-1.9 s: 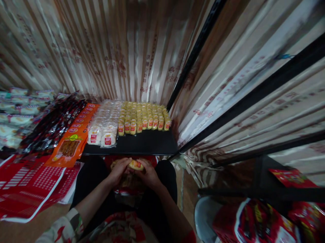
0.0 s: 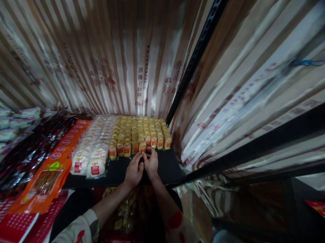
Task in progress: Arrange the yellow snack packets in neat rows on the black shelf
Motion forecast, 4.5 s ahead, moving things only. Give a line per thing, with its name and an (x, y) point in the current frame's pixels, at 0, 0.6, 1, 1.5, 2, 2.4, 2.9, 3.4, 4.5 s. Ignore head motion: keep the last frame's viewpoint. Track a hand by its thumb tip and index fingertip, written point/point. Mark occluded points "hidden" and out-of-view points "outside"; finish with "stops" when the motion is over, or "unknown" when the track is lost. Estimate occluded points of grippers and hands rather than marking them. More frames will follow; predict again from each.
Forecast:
yellow snack packet with red label: hidden hidden hidden hidden hidden hidden (138, 194) (135, 189) (137, 202)
left hand: (141, 164)/(144, 155) (141, 163)/(144, 155) (137, 176)/(144, 173) (116, 223)/(119, 221) (122, 223)/(125, 220) (122, 212)/(125, 207) (129, 223)/(129, 203) (122, 212)/(126, 200) (129, 213)/(136, 197)
right hand: (145, 152)/(146, 148) (146, 153)/(142, 152) (149, 164)/(143, 159) (127, 224)/(124, 223) (130, 220)/(126, 222) (133, 206)/(130, 205) (144, 195)/(144, 194) (145, 197)/(146, 193) (138, 216)/(138, 201)

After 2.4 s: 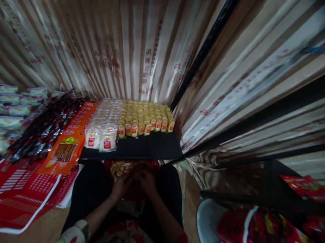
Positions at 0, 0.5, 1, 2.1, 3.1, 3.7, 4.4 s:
yellow snack packet with red label: hidden (144, 170) (142, 167) (145, 177) (158, 131) (156, 127) (154, 127)
left hand: (131, 179)/(133, 176) (139, 184)/(139, 171) (135, 175)/(137, 168) (141, 176)/(146, 166) (151, 147)/(156, 138) (149, 142)/(153, 133) (149, 141)/(153, 133)
right hand: (140, 175)/(137, 175) (152, 165)/(152, 165) (154, 165)/(153, 164) (148, 178)/(147, 168) (159, 133)/(159, 130) (156, 131)/(156, 131) (155, 131)/(153, 131)

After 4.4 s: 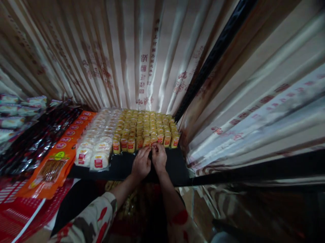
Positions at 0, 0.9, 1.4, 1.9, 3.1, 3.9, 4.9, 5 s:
yellow snack packet with red label: hidden hidden hidden hidden (140, 202) (145, 195) (149, 181) (153, 182)
right hand: (154, 147)/(152, 146) (131, 197)/(126, 195) (131, 189)/(127, 188) (134, 189)/(129, 187) (142, 201)/(146, 193) (160, 199)/(156, 197) (158, 196)/(161, 185) (157, 193)/(159, 184)

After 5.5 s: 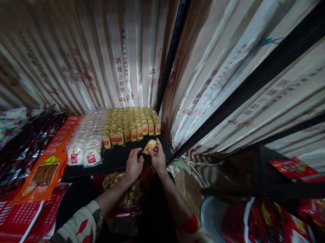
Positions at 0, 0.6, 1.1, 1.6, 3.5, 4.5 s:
yellow snack packet with red label: (150, 146) (147, 133) stops
left hand: (141, 156)/(142, 150) (140, 149)/(145, 141) stops
right hand: (150, 149)/(156, 140) (149, 135)/(150, 128) (148, 136)/(147, 136) (147, 137)/(146, 135) (122, 193)/(121, 186) (144, 168)/(147, 159)

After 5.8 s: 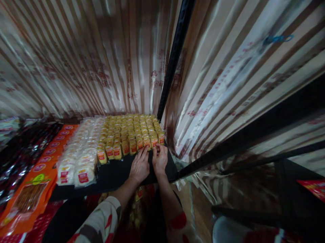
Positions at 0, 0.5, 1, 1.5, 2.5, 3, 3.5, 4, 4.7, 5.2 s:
yellow snack packet with red label: hidden hidden hidden hidden hidden hidden hidden (124, 202) (156, 162) (165, 148)
left hand: (145, 163)/(150, 153) (145, 162)/(149, 154) (145, 166)/(150, 159) (122, 233)/(130, 226) unknown
right hand: (156, 148)/(155, 146) (155, 150)/(154, 143) (156, 152)/(153, 147) (123, 203)/(120, 200) (116, 224)/(113, 214) (113, 216)/(113, 208) unknown

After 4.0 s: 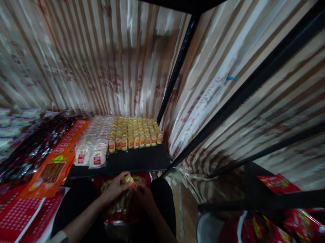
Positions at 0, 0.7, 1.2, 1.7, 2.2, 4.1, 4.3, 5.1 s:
yellow snack packet with red label: (129, 181) (156, 152) (163, 144) (161, 140) stops
left hand: (129, 183)/(130, 174) (157, 154)/(155, 149) (161, 148)/(162, 144) stops
right hand: (134, 187)/(132, 189) (158, 159)/(159, 152) (162, 148)/(164, 144) (161, 147)/(163, 139) (161, 146)/(164, 140) (115, 204)/(112, 205) (122, 194)/(120, 194) (135, 182)/(133, 184)

